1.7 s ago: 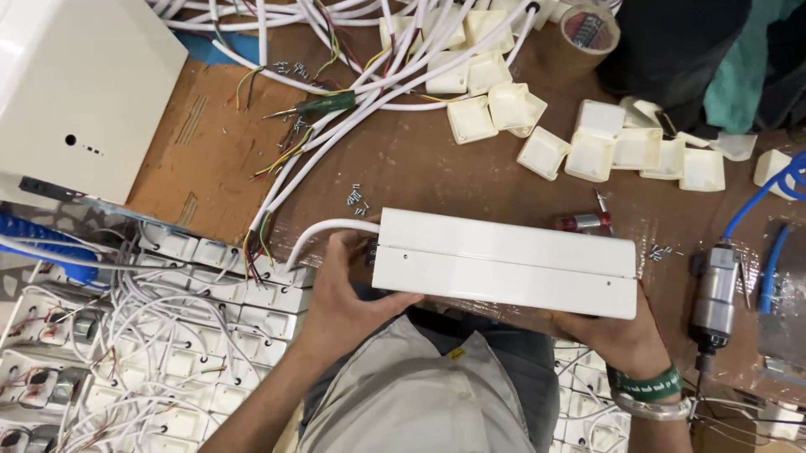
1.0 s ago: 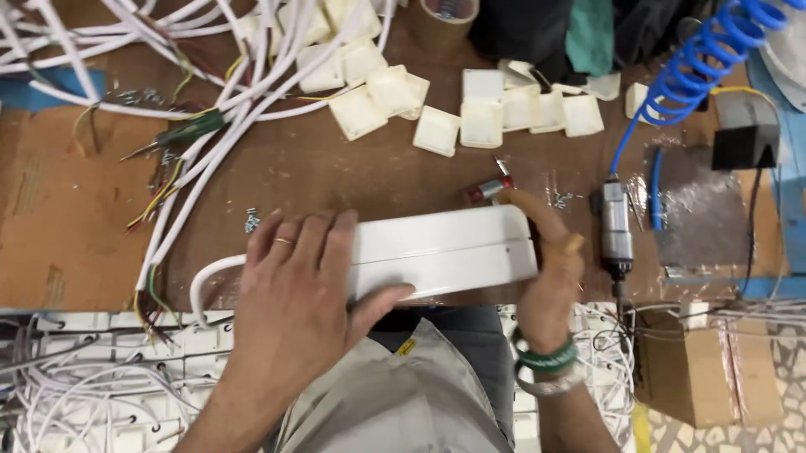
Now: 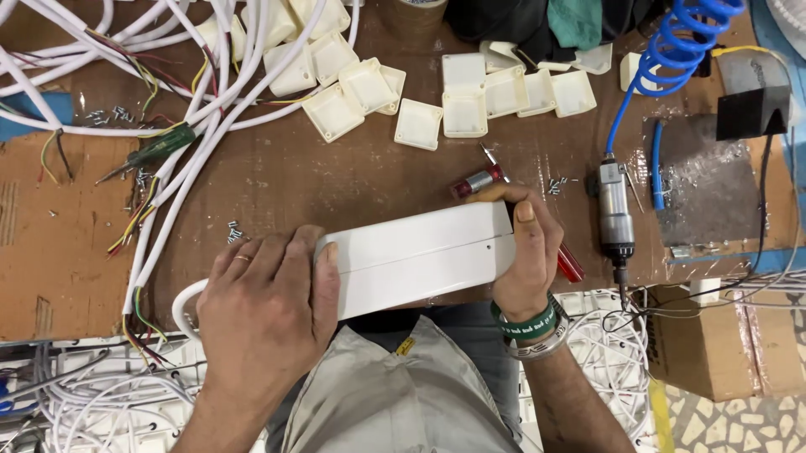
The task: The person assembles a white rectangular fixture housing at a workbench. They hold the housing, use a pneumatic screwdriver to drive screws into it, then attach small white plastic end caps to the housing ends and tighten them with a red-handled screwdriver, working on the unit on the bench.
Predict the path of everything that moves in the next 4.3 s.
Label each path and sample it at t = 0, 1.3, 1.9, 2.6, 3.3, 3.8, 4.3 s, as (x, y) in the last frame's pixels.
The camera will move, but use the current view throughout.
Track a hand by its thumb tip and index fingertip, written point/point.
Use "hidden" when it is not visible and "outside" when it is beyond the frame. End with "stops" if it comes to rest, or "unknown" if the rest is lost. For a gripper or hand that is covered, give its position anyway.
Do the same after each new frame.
white rectangular housing with cable: (393, 263) (348, 276) (354, 272) (331, 283) (355, 270) stops
silver pneumatic screwdriver: (615, 213) (615, 213) (615, 213) (615, 213) (615, 213) (633, 207) (718, 289)
left hand: (328, 250)/(310, 233) (173, 337)/(176, 271) (129, 317)/(204, 272) (98, 304)/(189, 248) (215, 230)/(218, 224) (227, 246)/(224, 220) unknown
right hand: (524, 212)/(483, 195) (492, 214)/(469, 199) (491, 215)/(476, 205) (503, 238)/(466, 197) (600, 220)/(634, 212) (613, 222)/(668, 218) (681, 286)/(640, 282)

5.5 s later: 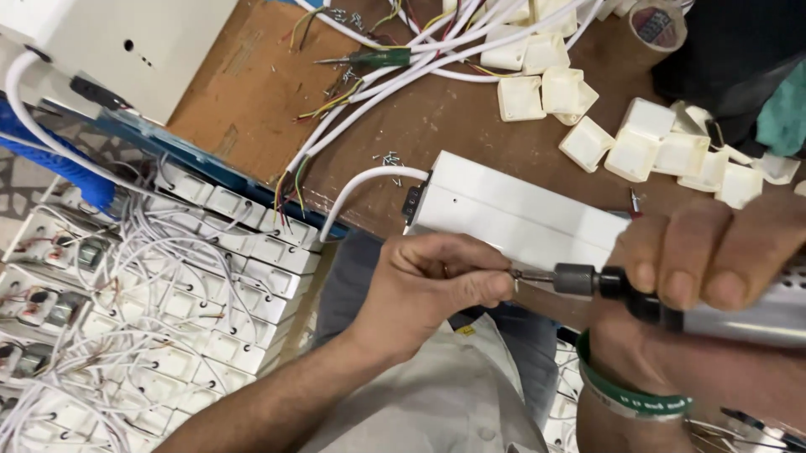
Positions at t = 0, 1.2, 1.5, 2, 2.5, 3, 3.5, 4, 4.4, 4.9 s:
white rectangular housing with cable: (529, 226) (529, 226) (529, 226) (529, 226) (529, 226) (529, 226) (553, 229) (565, 231) (607, 216) (615, 215)
silver pneumatic screwdriver: (718, 306) hidden hidden hidden (801, 325) (704, 303) (644, 174) (644, 163) (751, 66) (704, 69)
small metal screw: hidden hidden hidden (478, 243) (496, 243) (498, 254) (490, 200) (483, 194) (549, 159) (542, 151)
left hand: (500, 291)/(503, 267) (382, 165)/(374, 165) (364, 152)/(361, 142) (457, 247)/(465, 235) (481, 258)/(489, 240) (479, 270)/(486, 252) (483, 213)/(473, 144) (528, 225)/(499, 147) (583, 171)/(566, 123) (588, 175)/(578, 108)
right hand: (739, 343)/(757, 294) (756, 338)/(791, 278) (783, 342)/(804, 293) outside outside outside/(789, 222) (643, 154)/(620, 97) (560, 165)/(573, 90) (639, 64)/(637, 33) (661, 33)/(652, 42)

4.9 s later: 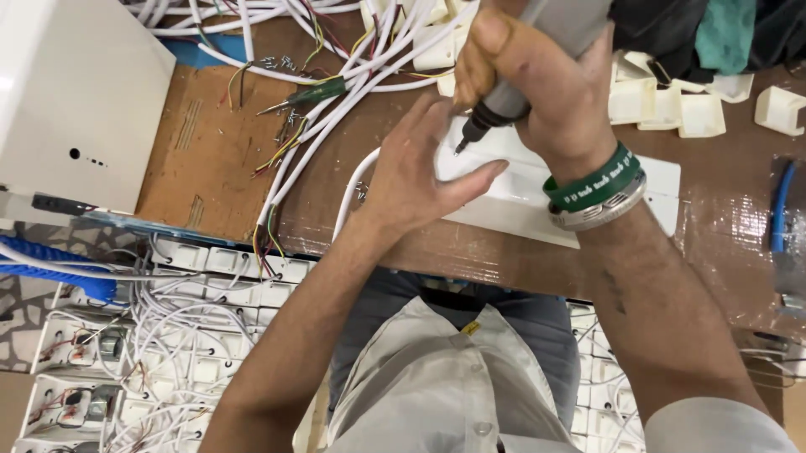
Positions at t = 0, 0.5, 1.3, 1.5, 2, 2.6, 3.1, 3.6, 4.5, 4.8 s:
white rectangular housing with cable: (548, 191) (536, 187) (538, 186) (538, 189) (536, 189) (517, 185) stops
silver pneumatic screwdriver: (542, 53) (519, 32) (532, 16) (535, 19) (527, 29) (653, 44) (702, 109) outside outside outside
left hand: (499, 166)/(468, 108) (474, 146)/(456, 118) (464, 146)/(453, 118) (461, 149)/(452, 114) (463, 151)/(449, 127) (339, 130)/(343, 116) (326, 165)/(323, 169) (330, 169)/(333, 168) (386, 159)/(398, 145) (565, 229)/(576, 211)
right hand: (489, 33)/(486, 42) (447, 53)/outside (444, 73)/(449, 21) (445, 79)/(448, 28) (438, 89)/(444, 48) outside (747, 49)/(705, 38) outside outside outside

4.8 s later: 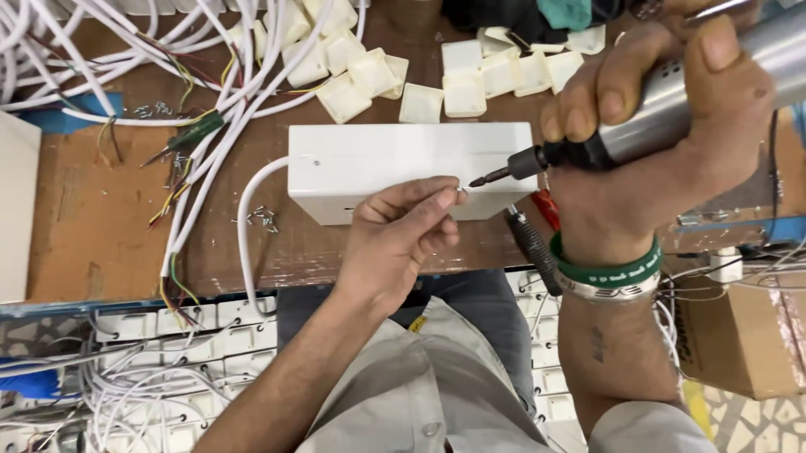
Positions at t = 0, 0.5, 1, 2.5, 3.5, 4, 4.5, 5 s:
silver pneumatic screwdriver: (661, 111) (692, 108) (698, 100) (651, 55) (653, 25) (657, 20) (659, 14) (647, 15)
small metal screw: (461, 189) (474, 183) (478, 178) (525, 149) (529, 153) stops
left hand: (444, 203)/(453, 184) (468, 199)/(471, 177) (478, 195)/(482, 177) (528, 203)/(503, 118) (535, 190)/(505, 149) (540, 192)/(503, 151) (539, 194)/(498, 153) (539, 190)/(514, 141)
right hand: (726, 48)/(685, 69) (741, 56)/(692, 52) (714, 55)/(677, 21) (563, 45)/(583, 4) (537, 81)/(558, 25) (544, 79)/(562, 43) (549, 75)/(562, 34) (535, 82)/(555, 48)

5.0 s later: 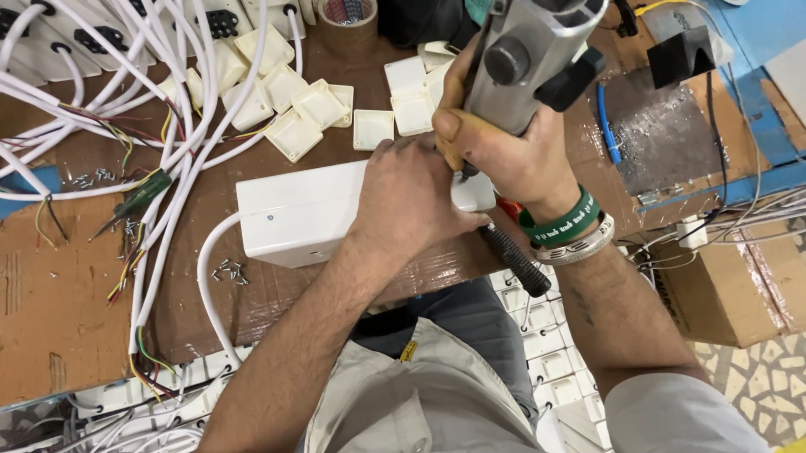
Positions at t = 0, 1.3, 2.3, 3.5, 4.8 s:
white rectangular housing with cable: (363, 204) (343, 209) (316, 214) (206, 164) (282, 157)
silver pneumatic screwdriver: (511, 76) (596, 82) (562, 168) stops
left hand: (482, 210)/(448, 165) (141, 191)/(143, 162) (247, 284)/(211, 199) (307, 312)/(300, 285) (129, 412)/(45, 337)
right hand: (440, 124)/(452, 88) (566, 101)/(589, 85) (384, 243)/(365, 134) (290, 187)/(298, 66) (370, 183)/(358, 60)

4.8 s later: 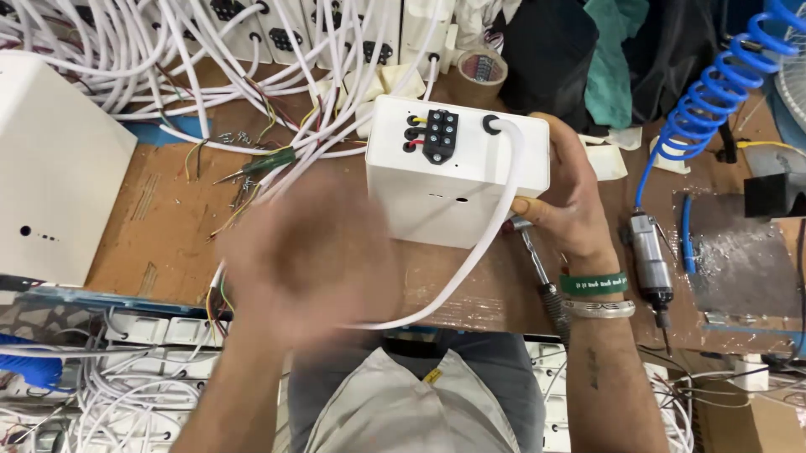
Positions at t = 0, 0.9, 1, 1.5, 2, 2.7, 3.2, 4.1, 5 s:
white rectangular housing with cable: (456, 170) (414, 196) (417, 195) (422, 197) (417, 188) stops
red-handled screwdriver: (579, 274) (579, 274) (579, 274) (579, 274) (579, 274) (579, 274) (579, 274) (619, 281) (602, 258)
small white plastic end cap: (553, 161) (553, 161) (553, 161) (563, 177) (628, 216) (525, 298) (519, 306) (484, 306) (585, 309)
left hand: (380, 289)/(354, 218) (437, 240)/(490, 167) (439, 240)/(496, 172) (449, 248)/(493, 171) (508, 278)/(495, 237) (483, 312)/(479, 280) (472, 302)/(479, 288) (458, 318)/(455, 290) (543, 339)/(534, 298)
right hand: (508, 214)/(533, 119) (514, 258)/(517, 234) (517, 262)/(516, 239) (535, 206)/(540, 188) (599, 243)/(585, 229) (547, 297)/(548, 280) (629, 291)/(639, 280) (593, 287)/(607, 283) (595, 265)/(604, 264)

